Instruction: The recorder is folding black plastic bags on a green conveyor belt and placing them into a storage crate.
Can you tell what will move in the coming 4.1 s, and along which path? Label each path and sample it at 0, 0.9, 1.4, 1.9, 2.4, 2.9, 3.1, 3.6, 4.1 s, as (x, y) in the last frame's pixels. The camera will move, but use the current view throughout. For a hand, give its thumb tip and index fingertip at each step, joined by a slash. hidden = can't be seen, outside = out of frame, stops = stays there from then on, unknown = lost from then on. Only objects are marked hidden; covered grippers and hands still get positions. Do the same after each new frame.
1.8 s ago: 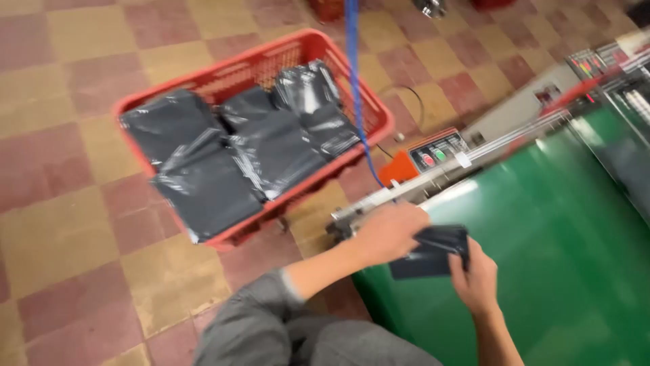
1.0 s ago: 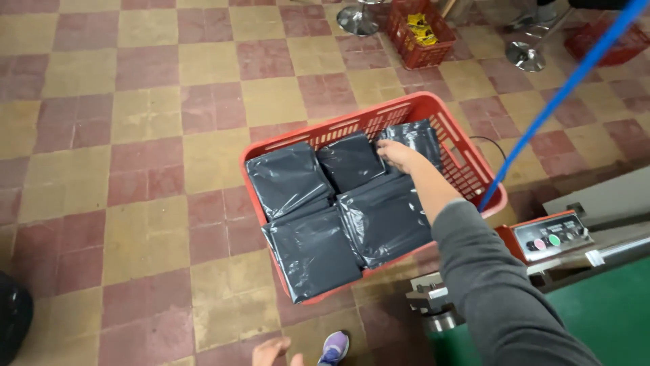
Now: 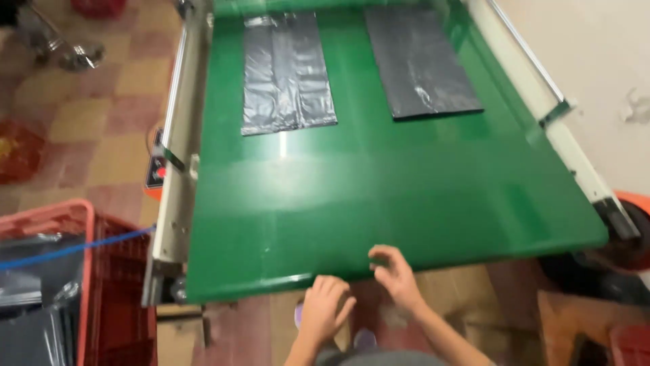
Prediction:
glossy black plastic bag: (286, 73) (289, 181) (303, 184) (331, 185) (330, 185) (325, 191) (320, 185) (344, 190) (354, 197)
left hand: (354, 301)/(347, 289) (334, 258)/(331, 251) (289, 297)/(289, 277) (276, 147)/(272, 147) (283, 146)/(272, 136) (256, 171)/(294, 171) (245, 183)/(281, 183) (313, 241)/(314, 232) (328, 189)/(316, 194)
right hand: (377, 271)/(376, 251) (361, 239)/(365, 213) (375, 270)/(370, 260) (369, 147)/(370, 133) (350, 141)/(352, 126) (351, 161)/(351, 156) (360, 198)/(357, 192) (335, 237)/(325, 220) (369, 211)/(365, 215)

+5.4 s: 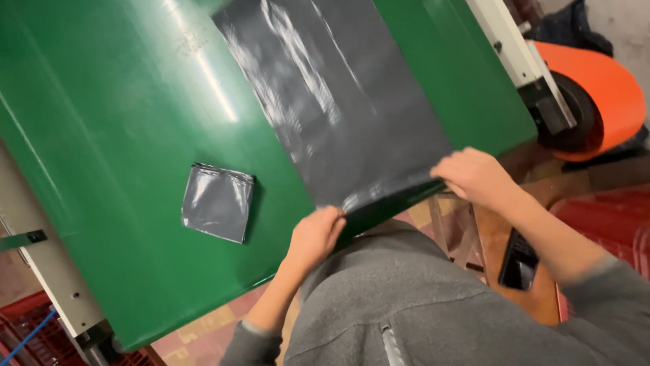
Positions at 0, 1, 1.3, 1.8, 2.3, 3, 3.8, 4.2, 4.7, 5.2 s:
glossy black plastic bag: (218, 202) (218, 202) (218, 202) (218, 202) (218, 202) (218, 202) (165, 300) outside outside outside
black plastic bag: (333, 102) (360, 157) (352, 156) (353, 145) (381, 163) (354, 194) (209, 227) (180, 294) outside outside
left hand: (342, 222)/(340, 216) (304, 148)/(281, 134) (270, 161)/(307, 144) (334, 210)/(321, 192) (354, 157)/(358, 176) (310, 219)/(296, 214) (168, 250)/(148, 249) outside outside outside
right hand: (443, 175)/(434, 168) (350, 88)/(348, 71) (358, 97)/(354, 89) (401, 160)/(393, 152) (388, 211)/(377, 195) (348, 212)/(353, 192) (200, 262)/(199, 248) (134, 363)/(95, 341) outside outside

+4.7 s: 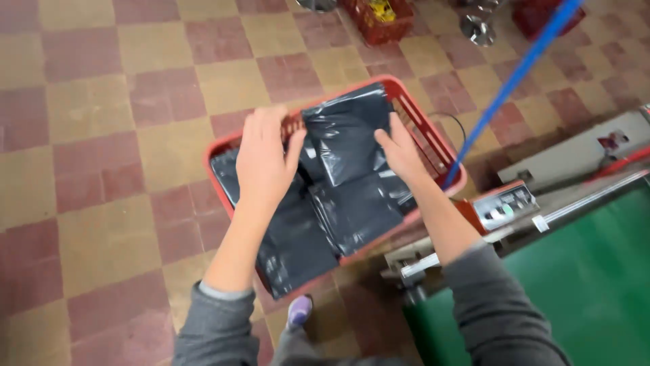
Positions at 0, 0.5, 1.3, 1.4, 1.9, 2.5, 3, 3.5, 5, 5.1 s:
glossy black plastic bag: (348, 132) (332, 150) hidden hidden hidden hidden hidden hidden hidden hidden
black plastic bag: (348, 130) (333, 156) hidden hidden hidden hidden hidden hidden hidden hidden
left hand: (306, 137)/(290, 115) (328, 173)/(344, 145) (491, 338)/(495, 310) outside outside/(618, 343) outside/(596, 365) (560, 345)/(579, 344) (646, 270)/(632, 262) (586, 335)/(589, 330) (586, 358)/(581, 351)
right hand: (377, 131)/(385, 107) (350, 143)/(342, 142) outside outside outside outside outside outside outside outside

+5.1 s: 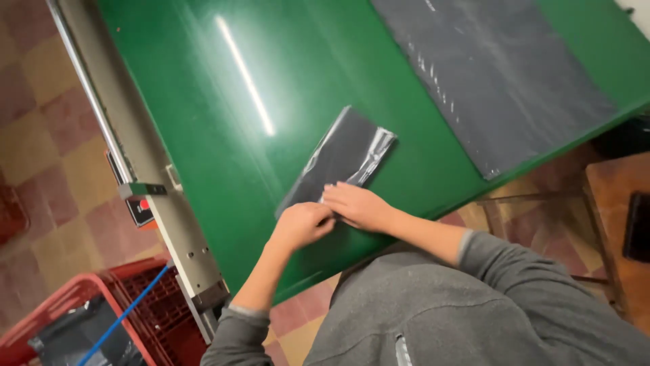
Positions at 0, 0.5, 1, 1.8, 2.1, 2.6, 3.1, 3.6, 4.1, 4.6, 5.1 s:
glossy black plastic bag: (338, 166) (336, 164) (392, 185) (392, 185) (392, 185) (392, 185) (392, 185) (392, 185) (392, 185) (392, 185) (384, 229)
black plastic bag: (487, 71) (487, 71) (487, 78) (500, 94) (457, 110) (460, 110) (477, 101) (507, 126) (530, 141) (535, 165) (375, 216)
left hand: (326, 212)/(321, 211) (309, 162)/(299, 169) (471, 227)/(475, 186) (451, 153)/(440, 165) (382, 90)/(387, 93) (468, 105)/(444, 95) (425, 122)/(389, 121) (521, 181)/(512, 174) (518, 132)/(492, 134) (526, 187)/(516, 179) (357, 210)/(339, 208)
right hand: (341, 214)/(325, 195) (356, 170)/(351, 172) (481, 210)/(487, 175) (610, 97)/(611, 86) (489, 33)/(493, 23) (472, 40)/(474, 27) (527, 107)/(524, 98) (517, 178)/(500, 158) (545, 163)/(537, 159) (529, 176)/(533, 149) (393, 226)/(395, 206)

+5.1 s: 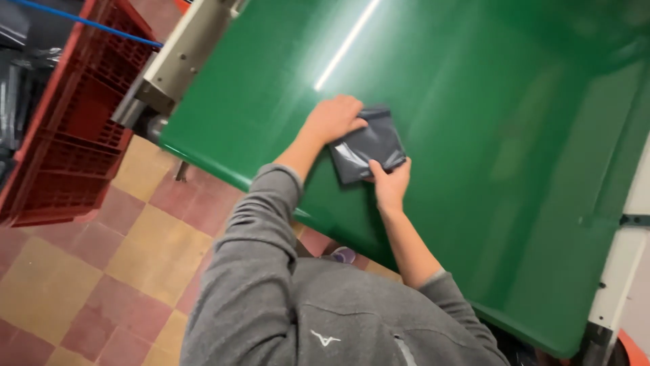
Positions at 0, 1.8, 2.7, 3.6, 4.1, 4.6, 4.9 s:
glossy black plastic bag: (366, 149) (27, 103) hidden hidden hidden hidden hidden
black plastic bag: (369, 144) (25, 101) hidden hidden hidden hidden hidden
glossy black plastic bag: hidden hidden outside (256, 15) (272, 52) (308, 88) (309, 87)
left hand: (364, 123)/(356, 109) (105, 288)/(89, 289) (265, 199)/(265, 191) (278, 144)/(282, 132) (201, 147)/(206, 143) (277, 26)/(272, 21) (279, 31)/(272, 21)
right hand: (371, 160)/(387, 153) (28, 65)/(38, 69) (328, 215)/(328, 206) (299, 149)/(315, 113) (314, 195)/(320, 189) (366, 77)/(383, 70) (356, 67)/(372, 43)

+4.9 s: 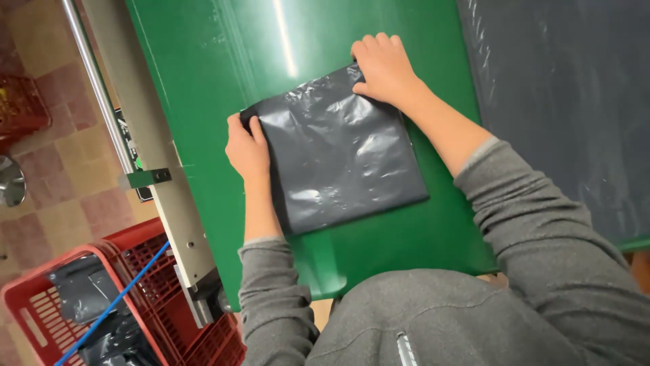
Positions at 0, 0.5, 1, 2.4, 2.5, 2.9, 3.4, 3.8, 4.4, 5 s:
glossy black plastic bag: (337, 150) (339, 168) (365, 152) (385, 159) stops
black plastic bag: (569, 107) (569, 107) (569, 107) outside outside outside (560, 98) (593, 83) (620, 96) (576, 129)
left hand: (255, 117)/(240, 114) (244, 165)/(286, 143) (317, 199)/(312, 199) (541, 201)/(540, 178) (535, 191)/(534, 185) (481, 154)/(471, 148) (452, 55)/(436, 55) (509, 86)/(507, 71) (492, 162)/(493, 138) (512, 83)/(510, 106)
right hand: (353, 84)/(352, 50) (400, 154)/(397, 150) (385, 191)/(370, 173) (584, 186)/(619, 150) (596, 196)/(636, 157) outside (566, 29)/outside (599, 12)/(601, 4) (607, 117)/(607, 108) (558, 151)/(550, 140)

